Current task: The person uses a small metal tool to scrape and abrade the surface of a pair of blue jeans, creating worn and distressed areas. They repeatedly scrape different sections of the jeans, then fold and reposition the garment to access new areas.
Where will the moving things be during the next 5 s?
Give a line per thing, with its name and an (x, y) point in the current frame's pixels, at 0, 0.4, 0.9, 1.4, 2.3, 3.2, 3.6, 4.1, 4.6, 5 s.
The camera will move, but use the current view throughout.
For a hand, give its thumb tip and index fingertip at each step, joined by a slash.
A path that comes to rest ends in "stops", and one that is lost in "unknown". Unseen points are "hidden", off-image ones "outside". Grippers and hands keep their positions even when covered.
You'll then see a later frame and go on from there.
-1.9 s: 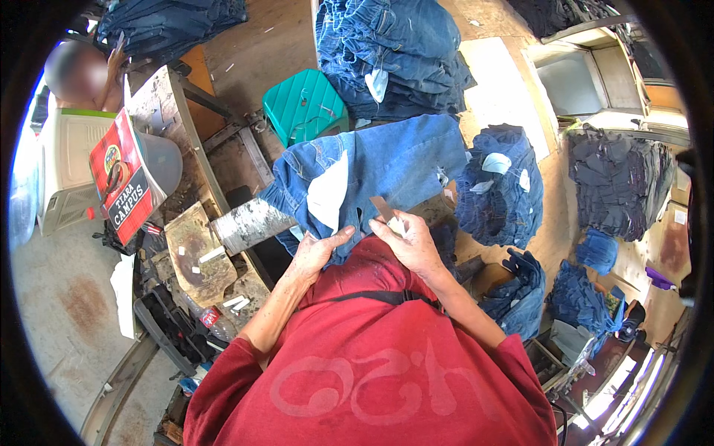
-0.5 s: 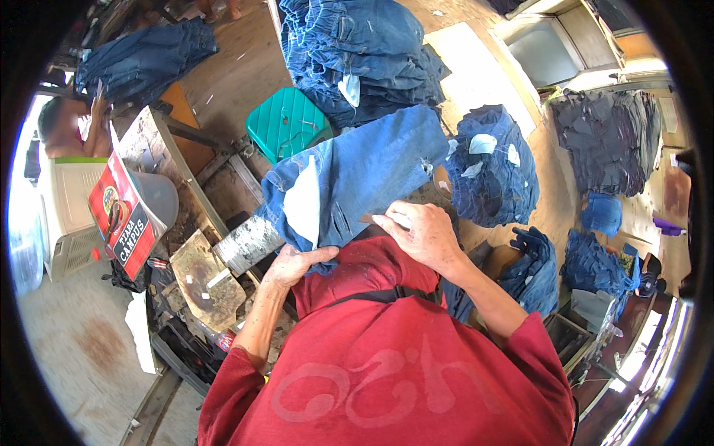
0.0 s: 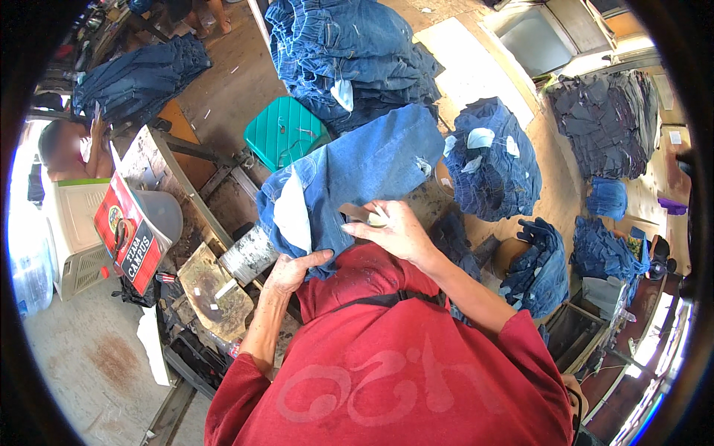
flat metal scraper blade: (357, 213) (361, 206) (364, 239) (372, 237) (363, 227) (371, 220) (374, 217) (363, 232) (366, 232) (367, 227)
left hand: (328, 251)/(321, 224) (315, 234)/(303, 222) (330, 229)/(350, 230) (348, 268)/(346, 222) (347, 274)/(342, 224) (352, 275)/(342, 226) (355, 277)/(347, 224) (358, 277)/(346, 226) (362, 249)/(363, 252) (361, 250)/(363, 255)
right hand: (346, 226)/(365, 228) (349, 223)/(356, 224) (359, 255)/(357, 229) (370, 238)/(383, 243) (363, 224)/(383, 226) (370, 218)/(387, 220) (366, 227)/(383, 227) (362, 233)/(378, 234) (364, 231)/(389, 233) (362, 228)/(383, 234)

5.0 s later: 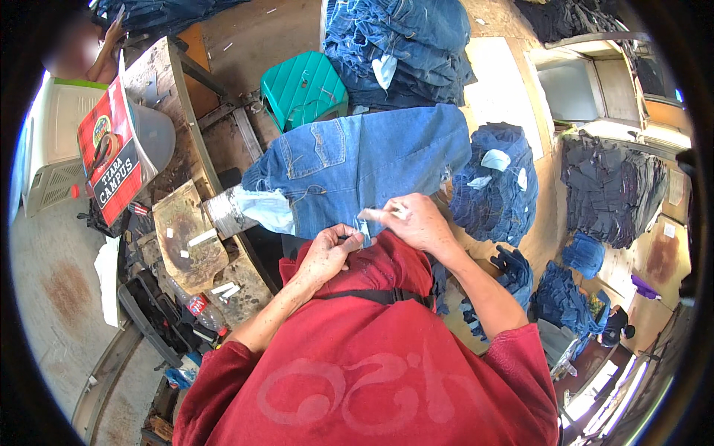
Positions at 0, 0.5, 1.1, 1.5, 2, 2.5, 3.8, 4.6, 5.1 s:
blue jeans: (361, 165) (362, 165) (372, 158) (370, 151) (366, 150) (365, 149) (365, 154) stops
flat metal scraper blade: (377, 214) (370, 222) (399, 178) (355, 166) (375, 158) (362, 168) (399, 143) (354, 225) (358, 168)
left hand: (361, 234)/(361, 241) (356, 234)/(353, 240) (334, 190)/(321, 141) (327, 179)/(292, 118) (334, 184)/(290, 119) (337, 183)/(292, 120) (356, 194)/(348, 168) (322, 178)/(320, 182) (338, 186)/(333, 186)
right hand: (373, 214)/(390, 226) (374, 223)/(391, 229) (402, 182)/(411, 191) (359, 170)/(374, 177) (374, 158)/(387, 166) (370, 163)/(383, 169) (405, 150)/(408, 149) (359, 220)/(361, 217) (369, 174)/(367, 176)

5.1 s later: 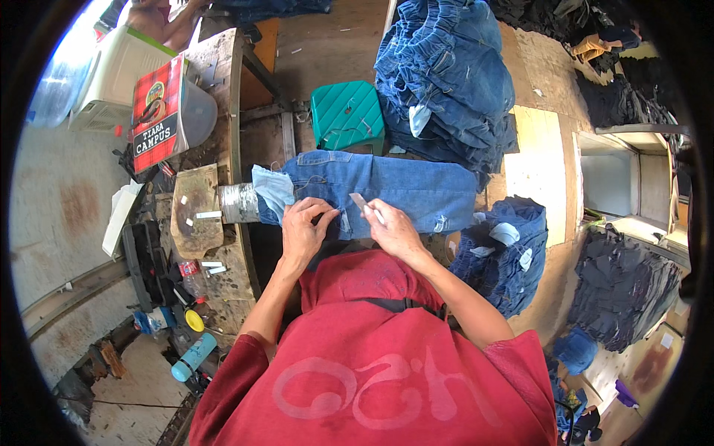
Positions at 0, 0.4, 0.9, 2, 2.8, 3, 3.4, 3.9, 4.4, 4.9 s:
blue jeans: (366, 195) (367, 194) (366, 195) (370, 197) (367, 191) (363, 190) (360, 189) (363, 192) (363, 192) (384, 178)
flat metal scraper blade: (359, 203) (355, 236) (345, 199) (386, 246) (425, 178) (424, 174) (443, 179) (386, 254) (397, 202) (200, 209)
thin white-handled cutter: (209, 214) (209, 214) (209, 214) (209, 214) (209, 214) (209, 214) (209, 214) (209, 214) (209, 214) (290, 200)
left hand: (335, 213)/(331, 212) (319, 204)/(308, 204) (332, 219)/(330, 214) (359, 242)/(358, 236) (402, 207)/(403, 178) (422, 205)/(418, 190) (422, 186)/(415, 184) (419, 158)/(409, 160) (297, 246)/(291, 241) (328, 226)/(302, 211)
right hand: (366, 211)/(366, 213) (361, 241)/(365, 239) (351, 212)/(355, 209) (398, 249)/(396, 245) (424, 192)/(431, 192) (425, 186)/(432, 185) (450, 179)/(444, 190) (395, 249)/(395, 256) (399, 206)/(397, 214) (213, 209)/(208, 203)

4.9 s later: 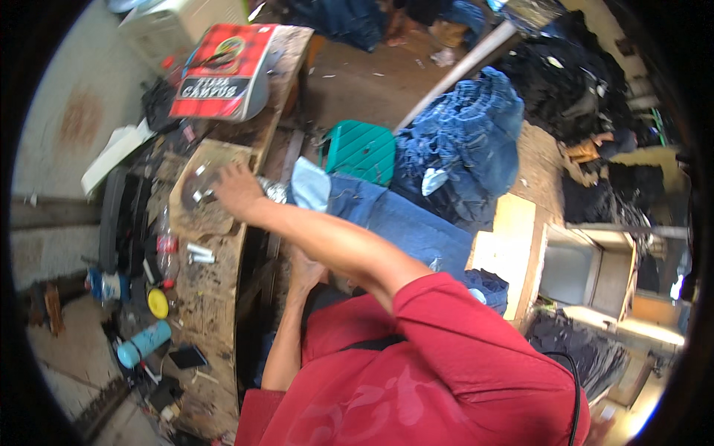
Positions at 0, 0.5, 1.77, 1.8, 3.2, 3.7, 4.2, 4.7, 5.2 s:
blue jeans: (385, 223) (366, 245) (370, 238) (370, 238) (412, 231) (373, 244) (366, 240) (376, 246) (379, 250)
flat metal scraper blade: (212, 187) (233, 178) stops
thin white-handled cutter: (325, 214) (437, 235) hidden hidden hidden (457, 280) (472, 282) (427, 255) (393, 236)
left hand: (335, 251)/(312, 228) (307, 258)/(310, 264) (330, 196)/(330, 188) (327, 189)/(327, 183) (406, 196)/(415, 202) (342, 283)/(342, 270) (323, 220)/(309, 199) (382, 219)/(378, 210) (380, 218)/(384, 211)
right hand: (226, 194)/(221, 185) (419, 225)/(421, 213) (479, 248)/(472, 259) (482, 248)/(474, 259) (406, 279)/(417, 269) (451, 274)/(447, 273) (460, 271)/(456, 279) (420, 255)/(424, 248) (387, 242)/(392, 231)

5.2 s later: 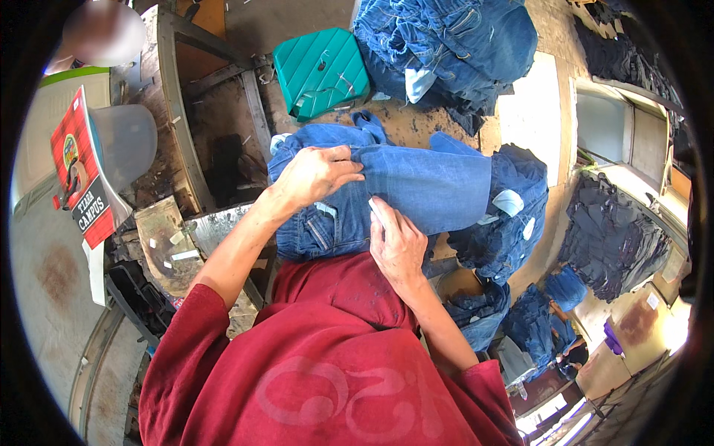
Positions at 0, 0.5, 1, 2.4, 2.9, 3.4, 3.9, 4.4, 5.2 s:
thin white-handled cutter: (376, 213) (371, 209) (362, 192) (367, 218) (361, 185) (369, 216) (367, 184) (389, 209) (398, 208)
left hand: (355, 183)/(358, 170) (355, 180)/(359, 169) (356, 177)/(358, 167) (361, 169)/(353, 165) (356, 167)/(352, 162) (359, 165)/(351, 163) (362, 164)/(349, 164) (363, 164)/(350, 162) (364, 165)/(360, 154)
right hand: (373, 213)/(375, 199) (367, 210)/(370, 195) (362, 198)/(361, 185) (369, 227)/(369, 217) (362, 192)/(362, 183) (371, 224)/(371, 212) (367, 189)/(368, 181) (381, 208)/(385, 200) (403, 206)/(390, 201)

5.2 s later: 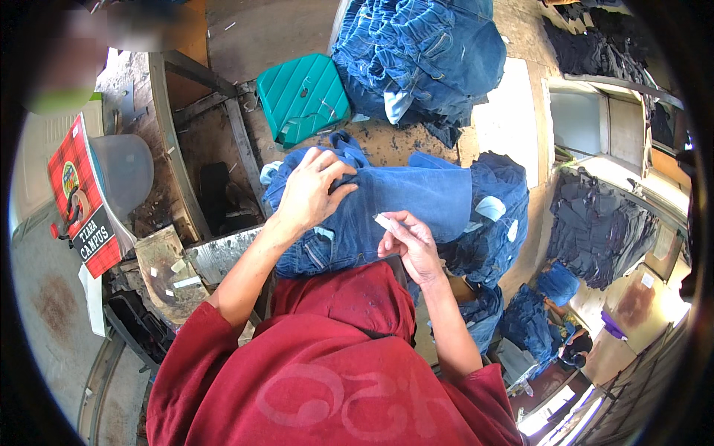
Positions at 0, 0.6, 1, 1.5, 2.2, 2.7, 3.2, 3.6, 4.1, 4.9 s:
thin white-handled cutter: (387, 224) (374, 245) (371, 252) (361, 252) (299, 269) (256, 289) (221, 300) (243, 293) (258, 292) (285, 290)
orange and black pliers: (74, 212) (74, 212) (74, 212) (74, 212) (74, 212) (62, 204) (231, 274) (269, 287) (283, 289) (305, 293)
left hand: (353, 187)/(349, 178) (365, 237)/(371, 235) (360, 241)/(366, 241) (351, 240)/(358, 245) (274, 251)/(288, 246) (251, 284)/(260, 272) (227, 297)/(229, 279) (257, 288)/(257, 288) (271, 288)/(272, 293) (297, 288)/(304, 290)
right hand: (392, 222)/(379, 218) (372, 246)/(367, 240) (369, 252)/(372, 253) (361, 255)/(364, 258) (130, 236)/(114, 217) (66, 212)/(61, 194) (232, 271)/(244, 269) (269, 290)/(271, 278) (283, 292)/(289, 283) (304, 296)/(311, 288)

